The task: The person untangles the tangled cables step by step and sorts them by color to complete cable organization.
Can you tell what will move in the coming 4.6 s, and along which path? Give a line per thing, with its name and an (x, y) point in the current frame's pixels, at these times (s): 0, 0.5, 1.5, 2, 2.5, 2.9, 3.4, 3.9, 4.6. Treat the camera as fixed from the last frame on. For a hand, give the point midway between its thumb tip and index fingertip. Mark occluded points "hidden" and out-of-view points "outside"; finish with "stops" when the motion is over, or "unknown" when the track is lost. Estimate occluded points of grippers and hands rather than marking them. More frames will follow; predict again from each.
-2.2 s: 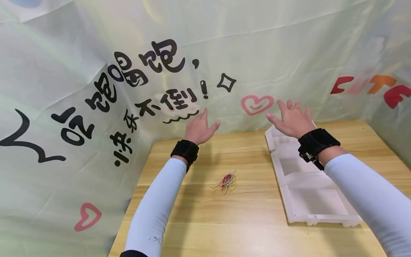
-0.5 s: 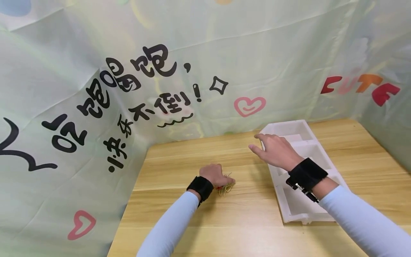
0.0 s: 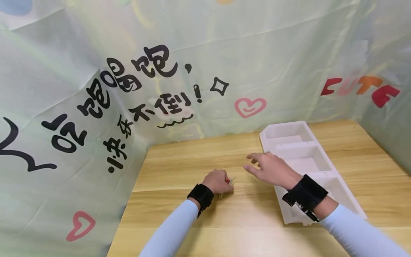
tangled bundle of colored cables: (227, 184) (232, 178) (237, 176) (224, 174) (222, 177) (223, 178) (225, 178) (228, 179) (235, 180)
yellow cable: hidden hidden (244, 175) (254, 173) (286, 135) hidden hidden hidden hidden
left hand: (232, 189) (241, 176) (246, 171) (229, 164) (227, 165) (228, 166) (228, 165) (230, 166) (242, 171)
right hand: (250, 163) (247, 183) (247, 182) (264, 180) (296, 142) (294, 129) (286, 138) (276, 153) (256, 172)

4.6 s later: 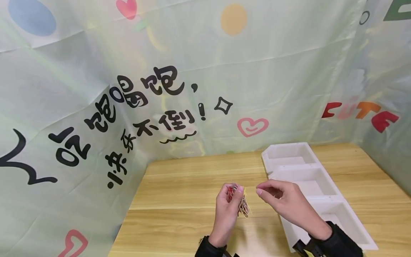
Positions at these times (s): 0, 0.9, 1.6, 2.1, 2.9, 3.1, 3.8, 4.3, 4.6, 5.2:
tangled bundle of colored cables: (240, 199) (249, 208) (247, 205) (245, 207) (246, 209) (247, 210) (248, 212) (248, 213) (249, 214) (247, 211)
gray cable: hidden hidden (256, 180) (284, 169) (294, 178) (298, 178) stops
left hand: (246, 190) (251, 193) (261, 201) (258, 201) (257, 200) (255, 199) (252, 198) (252, 198) stops
right hand: (261, 192) (251, 195) (269, 178) (299, 170) (305, 179) (296, 183) (274, 197) (253, 208) (254, 207) (273, 190)

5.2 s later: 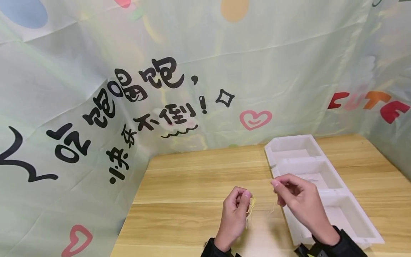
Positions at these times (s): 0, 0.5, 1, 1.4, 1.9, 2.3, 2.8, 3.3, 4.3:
tangled bundle of colored cables: (249, 206) (245, 206) (245, 206) (247, 207) (248, 207) (248, 207) (247, 206) (247, 208) (239, 200)
gray cable: (274, 198) (298, 182) (321, 175) (305, 182) stops
yellow cable: hidden hidden hidden hidden hidden hidden hidden (251, 200) (277, 189)
right hand: (276, 186) (307, 174) (338, 163) (340, 169) (330, 171) (319, 174) (285, 186) (254, 200) (286, 181)

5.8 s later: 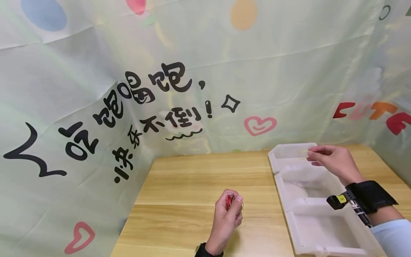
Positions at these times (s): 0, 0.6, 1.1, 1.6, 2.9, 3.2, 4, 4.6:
tangled bundle of colored cables: (232, 203) (234, 205) (239, 210) (241, 210) (242, 211) (241, 211) (239, 210) (238, 208)
yellow cable: (302, 154) (288, 161) stops
yellow cable: hidden hidden hidden hidden (248, 206) (248, 207) (269, 195) (290, 179)
right hand: (312, 152) (308, 153) (300, 159) (289, 167) (251, 209) (255, 210) (282, 194) (299, 181)

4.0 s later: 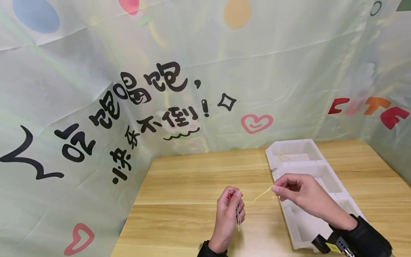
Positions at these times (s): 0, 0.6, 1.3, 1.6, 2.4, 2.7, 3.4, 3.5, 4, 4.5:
yellow cable: (265, 192) (286, 176) (288, 153) (290, 149) (286, 156) stops
right hand: (278, 191) (295, 177) (305, 154) (306, 150) (310, 143) (308, 144) (302, 152) (299, 153) (288, 160) (278, 168)

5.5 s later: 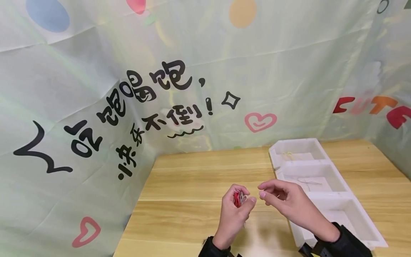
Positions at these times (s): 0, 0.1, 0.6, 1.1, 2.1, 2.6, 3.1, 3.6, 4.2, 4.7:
tangled bundle of colored cables: (240, 198) (240, 199) (246, 200) (249, 205) (248, 203) (252, 202) (234, 203) (239, 197) stops
red cable: hidden hidden hidden hidden (273, 197) (297, 191) (346, 178) (351, 180) (346, 200) (332, 203)
left hand: (256, 197) (257, 197) (264, 199) (267, 203) (261, 204) (255, 210) (236, 205) (240, 203) (242, 201) (243, 202)
right hand: (263, 193) (262, 196) (257, 205) (256, 203) (286, 194) (328, 185) (394, 175) (405, 180) (370, 197) (347, 210)

